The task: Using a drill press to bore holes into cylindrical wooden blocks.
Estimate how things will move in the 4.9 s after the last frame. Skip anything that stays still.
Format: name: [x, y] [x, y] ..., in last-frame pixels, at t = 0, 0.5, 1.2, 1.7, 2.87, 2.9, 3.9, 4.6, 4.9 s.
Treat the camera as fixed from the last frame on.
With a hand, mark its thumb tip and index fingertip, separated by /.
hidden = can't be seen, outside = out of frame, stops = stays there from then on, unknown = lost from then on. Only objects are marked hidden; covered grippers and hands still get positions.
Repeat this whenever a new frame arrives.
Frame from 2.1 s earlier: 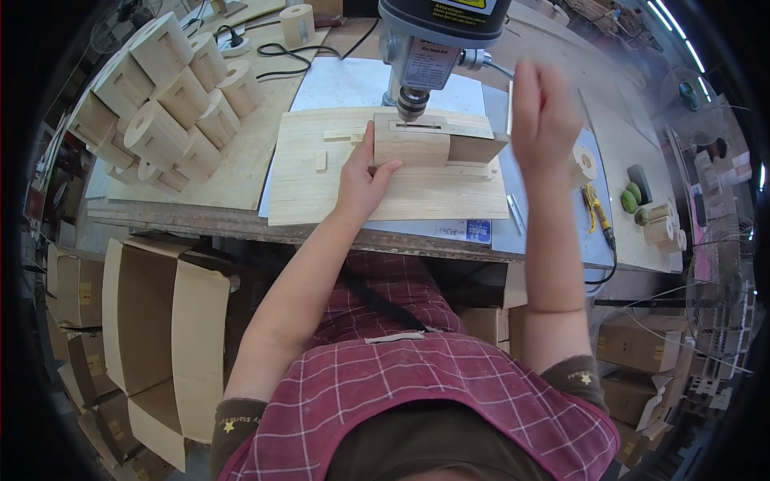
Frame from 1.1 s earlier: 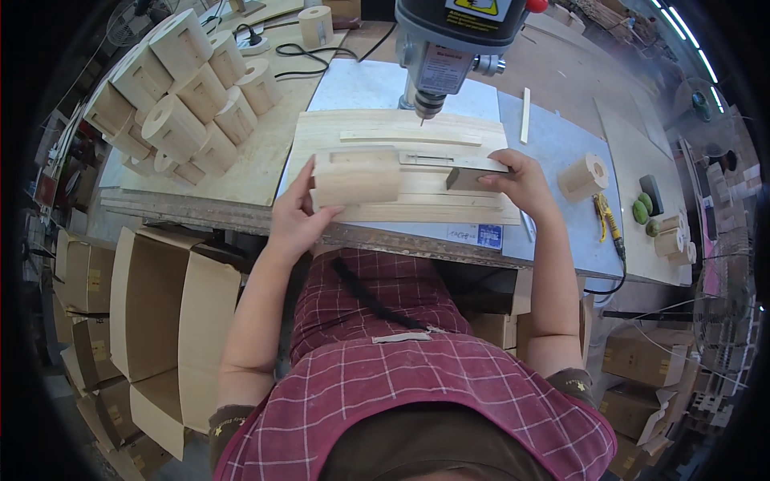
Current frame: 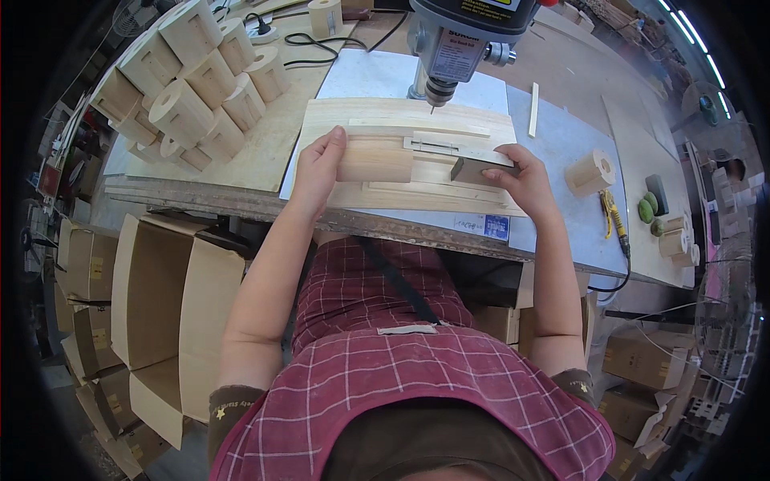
slotted wooden cylinder block: [374, 159] [410, 153] [426, 132] [414, 134] [424, 131] [419, 131] [438, 134] stops
slotted metal drilling jig: [474, 166] [470, 157] [483, 140] [475, 139] [481, 139] [479, 138] [497, 142] [488, 142] [479, 138]
drill press feed lever with red knob: [537, 12] [537, 12] hidden hidden [531, 92] [526, 92] [549, 29] [516, 99] [509, 101]
left hand: [347, 131]/[347, 133] [395, 177]/[375, 132] [412, 147]/[380, 108] [403, 152]/[370, 111] [410, 149]/[381, 110] [409, 149]/[379, 110] [419, 152]/[393, 112] [425, 156]/[396, 112] [426, 155]/[396, 111]
right hand: [487, 174]/[494, 155] [473, 167]/[479, 144] [482, 143]/[493, 116] [516, 101]/[533, 71] [524, 105]/[520, 114] [520, 110]/[517, 117] outside/[549, 10] [507, 119]/[507, 122] [492, 124]/[494, 122]

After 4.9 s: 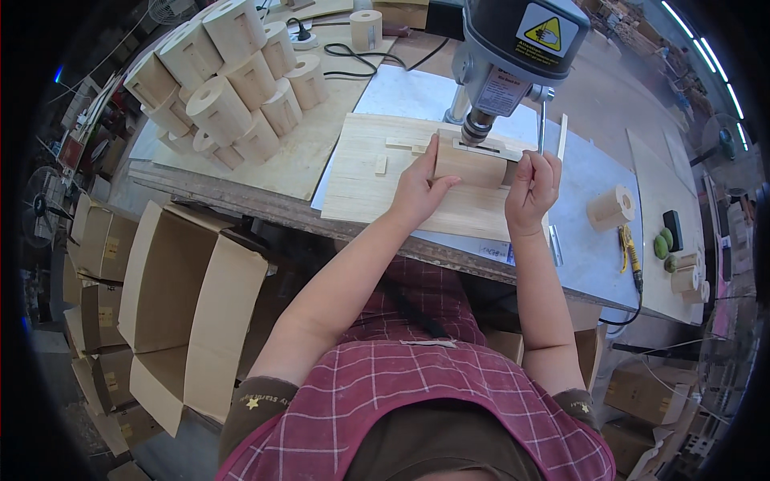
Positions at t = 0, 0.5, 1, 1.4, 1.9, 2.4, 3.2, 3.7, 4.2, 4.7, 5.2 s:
slotted wooden cylinder block: [470, 161] [464, 160] [468, 162] [391, 184] [399, 185] [452, 184] [446, 156] [447, 157] [445, 157] [447, 156] [472, 161]
slotted metal drilling jig: [510, 167] [518, 170] [524, 173] [512, 194] [497, 196] [506, 192] [502, 167] [504, 168] [503, 167] [501, 168] [526, 173]
drill press feed lever with red knob: [541, 135] [560, 70] [572, 50] [572, 50] [572, 50] [572, 50] [579, 60] [584, 66] [555, 123] [547, 133] [574, 76]
left hand: [458, 180]/[432, 134] [454, 178]/[429, 135] [448, 186]/[429, 134] [372, 200]/[351, 148] [384, 163]/[372, 159] [443, 196]/[418, 154] [430, 175]/[405, 135] [432, 174]/[408, 134] [429, 173]/[405, 134] [431, 173]/[408, 134] [457, 179]/[435, 138]
right hand: [524, 157]/[527, 155] [582, 30]/[587, 39] [543, 132]/[553, 115] [525, 200]/[531, 187] [515, 203]/[521, 185] [512, 201]/[524, 168] [542, 137]/[561, 95] [592, 32]/[595, 37] [553, 144]/[549, 149] [536, 154]/[536, 156] [587, 46]/[588, 74]

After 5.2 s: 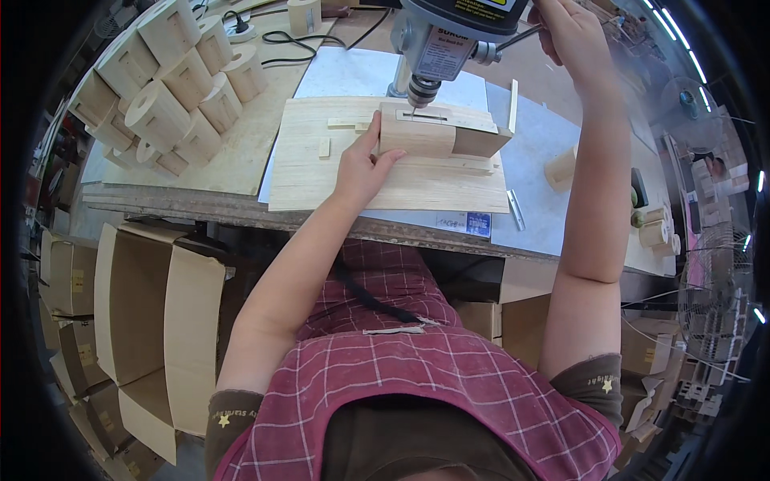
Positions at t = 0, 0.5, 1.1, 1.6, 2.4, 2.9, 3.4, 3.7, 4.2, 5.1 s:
slotted wooden cylinder block: [417, 132] [418, 133] [417, 133] [414, 134] [329, 164] [273, 180] [243, 210] [247, 141] [236, 119] hidden
slotted metal drilling jig: [476, 138] [472, 138] [465, 137] [475, 139] [458, 170] [446, 179] [446, 177] [453, 178] [461, 179] [476, 173]
drill press feed lever with red knob: [521, 36] [503, 83] [494, 94] [523, 14] stops
left hand: [403, 153]/[376, 114] [399, 154]/[375, 114] [402, 154]/[374, 115] [398, 161]/[373, 114] [310, 188]/[287, 135] [251, 179]/[281, 166] [226, 175]/[260, 156] [234, 132]/[229, 110] [234, 128]/[232, 103] [342, 196]/[338, 163]
right hand: [535, 4]/[537, 33] [508, 107]/[503, 117] [488, 117]/[485, 119] outside [483, 177]/[489, 159] [473, 183]/[475, 169] [473, 183]/[473, 167] [479, 184]/[479, 168] [479, 187]/[483, 164] [557, 327]/[564, 326]

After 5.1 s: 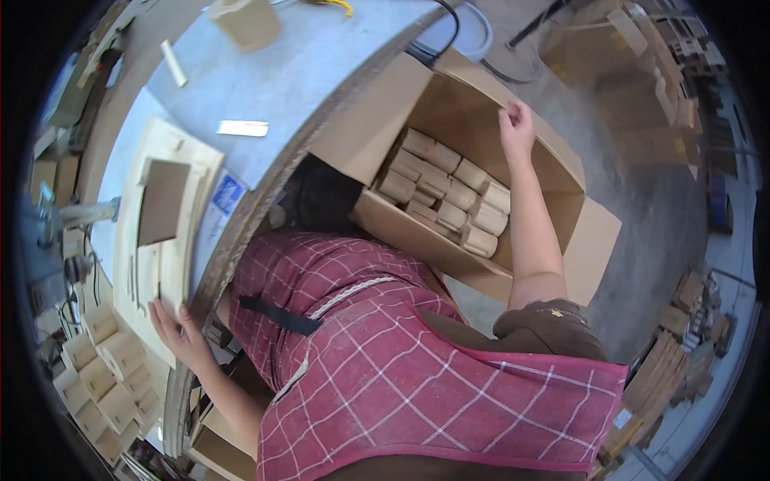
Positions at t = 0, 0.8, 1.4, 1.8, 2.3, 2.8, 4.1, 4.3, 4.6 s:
slotted wooden cylinder block: hidden hidden [478, 160] [241, 272] [183, 310] [181, 329] [152, 306] [151, 278] [151, 261]
slotted metal drilling jig: [161, 204] [161, 204] [161, 204] [161, 204] [161, 204] [171, 190] stops
left hand: [179, 309]/[152, 300] [166, 323]/[155, 316] [193, 304]/[185, 293] [184, 311]/[180, 293] [227, 334]/[151, 321] [208, 345]/[154, 331] [165, 327]/[132, 311] [165, 305]/[136, 290] [170, 282]/[132, 283]
right hand: [498, 113]/[504, 105] [452, 246]/[452, 239] [498, 166]/[498, 153] [265, 241]/[251, 229] [174, 272]/[185, 266] [158, 165]/[157, 148] [150, 155]/[165, 150] [152, 161]/[165, 155] [163, 171]/[169, 154]

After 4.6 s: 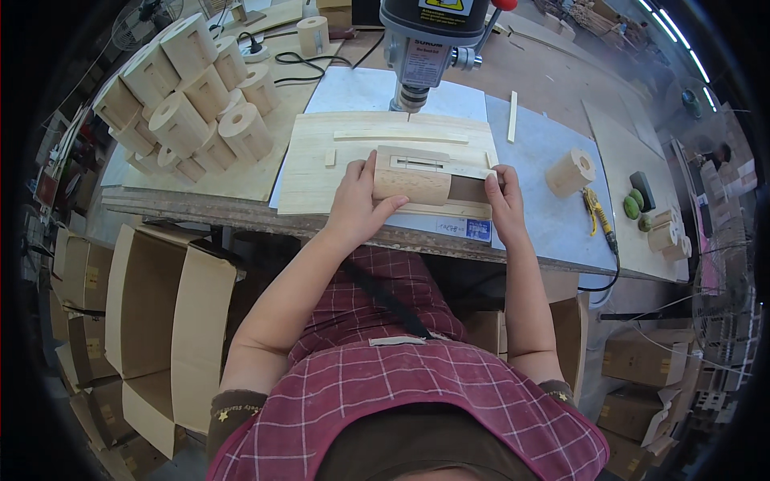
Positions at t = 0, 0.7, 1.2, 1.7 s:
slotted wooden cylinder block: [411, 177] [413, 158] [393, 141] [394, 141]
slotted metal drilling jig: [467, 184] [471, 164] [455, 146] [449, 144]
left hand: [400, 199]/[372, 154] [400, 183]/[371, 146] [386, 163]/[352, 124] [387, 163]/[355, 127]
right hand: [488, 177]/[488, 172] [476, 170]/[489, 153] [459, 152]/[473, 132] [497, 107]/[502, 86]

